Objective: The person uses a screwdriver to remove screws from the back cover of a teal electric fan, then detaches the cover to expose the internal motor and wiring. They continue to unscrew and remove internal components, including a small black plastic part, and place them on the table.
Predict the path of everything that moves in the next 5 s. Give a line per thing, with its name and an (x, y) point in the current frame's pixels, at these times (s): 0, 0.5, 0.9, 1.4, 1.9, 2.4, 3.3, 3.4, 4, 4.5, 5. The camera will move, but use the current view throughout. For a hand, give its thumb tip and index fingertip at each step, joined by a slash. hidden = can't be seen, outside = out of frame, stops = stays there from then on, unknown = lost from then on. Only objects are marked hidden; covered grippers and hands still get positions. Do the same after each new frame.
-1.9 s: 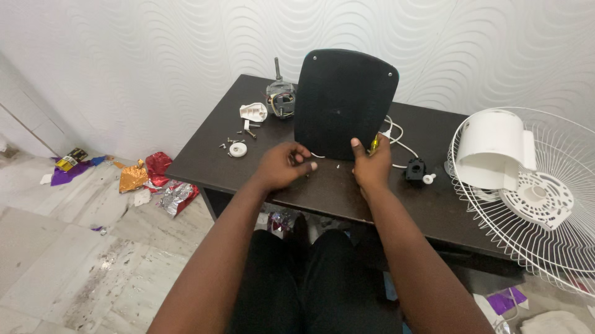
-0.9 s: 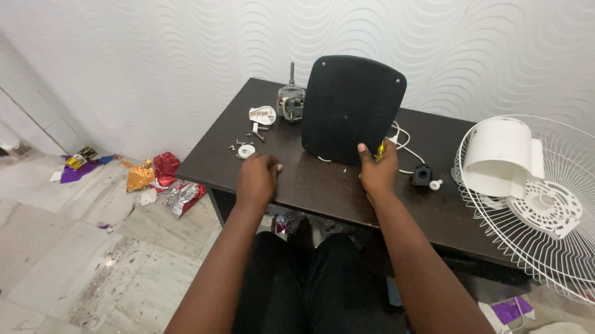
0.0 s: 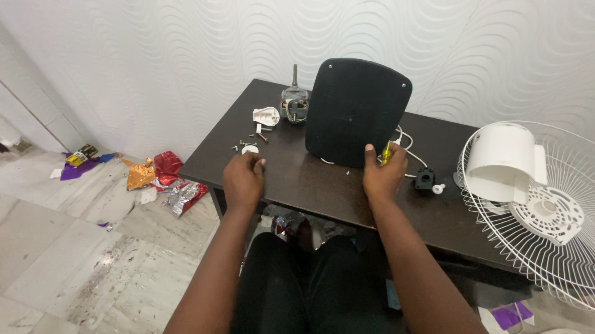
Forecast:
yellow-handled screwdriver: (386, 153) (330, 155) (316, 164) (352, 155) (338, 162) (320, 168) (337, 147) (343, 152) (340, 148) (350, 144) (357, 146)
small silver screw: (348, 173) hidden hidden hidden hidden hidden hidden (288, 179) (276, 174) (267, 169) (267, 169)
left hand: (262, 161)/(258, 159) (260, 163)/(259, 160) (262, 162)/(262, 159) (258, 159)/(257, 157) (263, 163)/(259, 161) (277, 177)/(269, 157) (295, 176)/(280, 166) (302, 182)/(288, 168) (278, 154)/(271, 154) (326, 146)/(310, 124) (326, 147)/(313, 132)
right hand: (369, 148)/(392, 145) (328, 164)/(332, 154) (321, 169)/(319, 161) (348, 156)/(355, 160) (336, 165)/(343, 166) (315, 171)/(323, 169) (329, 147)/(335, 150) (335, 149)/(338, 153) (339, 152)/(337, 156) (347, 151)/(347, 145) (351, 151)/(360, 142)

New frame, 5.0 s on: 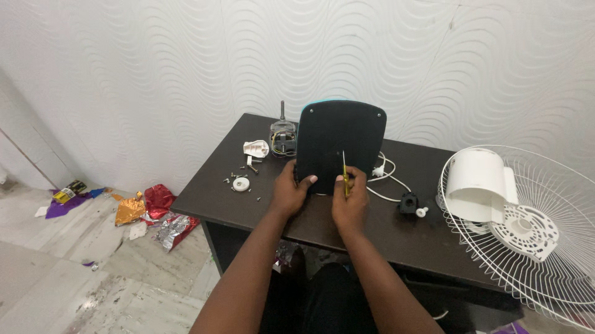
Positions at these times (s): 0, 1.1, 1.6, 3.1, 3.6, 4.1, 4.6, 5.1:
yellow-handled screwdriver: (345, 174) (398, 132) (397, 129) (391, 119) (389, 120) (392, 121) (389, 120) (393, 124)
right hand: (340, 180)/(348, 171) (395, 133)/(401, 134) (396, 128)/(402, 131) (386, 123)/(399, 125) (395, 125)/(395, 116) (384, 125)/(399, 115) (391, 120)/(399, 131) (395, 131)/(402, 124)

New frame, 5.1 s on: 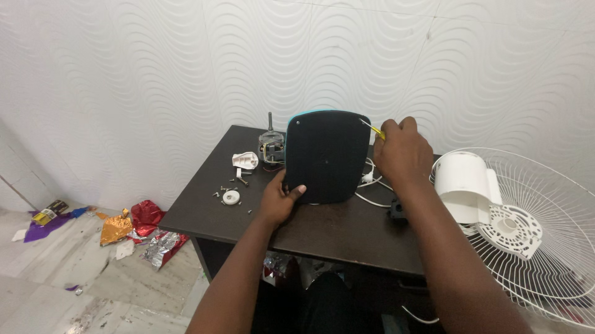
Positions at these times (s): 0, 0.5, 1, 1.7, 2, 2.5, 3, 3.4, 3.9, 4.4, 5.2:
yellow-handled screwdriver: (377, 132) (361, 121) (363, 118) (364, 120) (361, 121) (364, 120) (364, 121) (365, 119) (355, 130) (320, 179) (327, 186)
small silver screw: (362, 121) hidden hidden hidden hidden hidden hidden hidden hidden hidden (301, 192)
left hand: (305, 188)/(295, 169) (304, 188)/(293, 168) (305, 187)/(296, 168) (304, 188)/(293, 170) (304, 188)/(296, 170) (305, 188)/(297, 168) (305, 188)/(296, 169) (305, 187)/(295, 168) (305, 188)/(296, 169) (304, 187)/(288, 169) (298, 193)/(300, 186)
right hand: (379, 138)/(386, 131) (361, 125)/(369, 125) (362, 126)/(371, 125) (363, 126)/(372, 127) (363, 128)/(369, 124) (364, 125)/(372, 123) (363, 126)/(372, 121) (363, 128)/(372, 119) (348, 133)/(354, 128) (306, 186)/(313, 185) (305, 192)/(319, 193)

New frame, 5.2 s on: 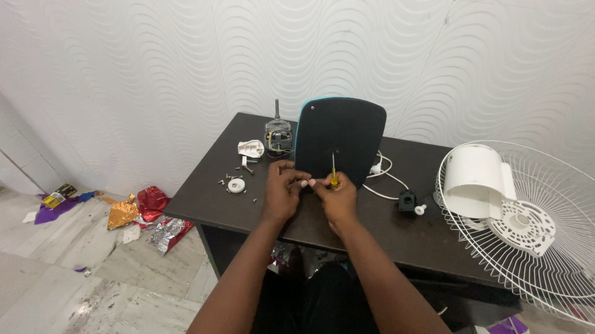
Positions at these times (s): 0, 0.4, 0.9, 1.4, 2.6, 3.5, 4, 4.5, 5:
small silver screw: (308, 182) (307, 184) (306, 181) (260, 173) (239, 191) (242, 193) stops
left hand: (305, 182)/(307, 176) (303, 180)/(304, 176) (303, 179)/(305, 174) (261, 173)/(260, 171) (242, 193)/(240, 187) (244, 189)/(240, 185) (297, 169)/(283, 152) (311, 182)/(301, 165) (312, 187)/(300, 168)
right hand: (312, 182)/(325, 183) (311, 183)/(320, 183) (311, 183)/(316, 176) (312, 183)/(316, 176) (313, 182)/(315, 177) (314, 182)/(315, 178) (315, 183)/(316, 180) (319, 182)/(317, 182) (330, 177)/(321, 181)

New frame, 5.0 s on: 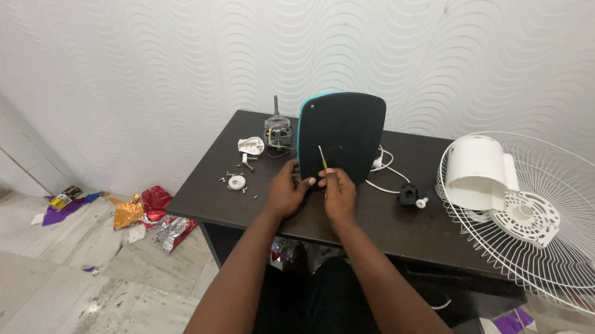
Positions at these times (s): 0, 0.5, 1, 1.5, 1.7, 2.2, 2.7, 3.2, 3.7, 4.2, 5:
yellow-handled screwdriver: (324, 164) (326, 125) (326, 116) (326, 114) (325, 115) (321, 112) (312, 107) (314, 109) stops
right hand: (330, 172)/(320, 176) (325, 130)/(330, 132) (328, 116)/(331, 128) (329, 112)/(336, 137) (328, 112)/(335, 137) (323, 111)/(335, 134) (319, 111)/(320, 108) (314, 115)/(320, 110) (317, 108)/(331, 116) (321, 117)/(326, 108) (328, 120)/(323, 110)

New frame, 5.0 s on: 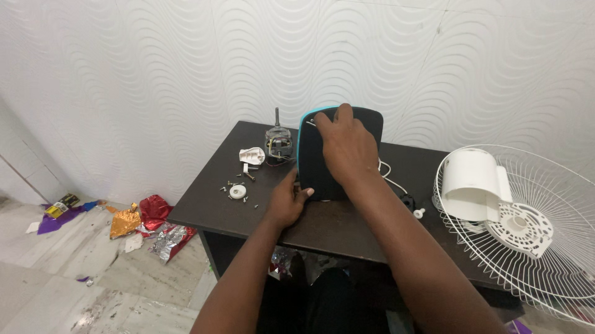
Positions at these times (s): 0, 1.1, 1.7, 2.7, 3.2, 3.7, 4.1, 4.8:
yellow-handled screwdriver: (316, 125) (311, 120) (311, 120) (312, 124) (312, 122) (313, 161) (307, 184) (310, 191)
small silver screw: (309, 122) hidden hidden hidden hidden hidden (294, 180) (298, 184)
left hand: (311, 191)/(299, 166) (311, 193)/(299, 166) (312, 192)/(299, 168) (312, 192)/(300, 166) (312, 191)/(300, 167) (311, 188)/(300, 167) (293, 173)/(293, 173) (299, 176)/(294, 182)
right hand: (328, 133)/(324, 124) (310, 125)/(318, 122) (311, 124)/(317, 124) (310, 124)/(318, 121) (314, 127)/(315, 119) (305, 160)/(307, 156) (297, 181)/(301, 178) (299, 190)/(302, 187)

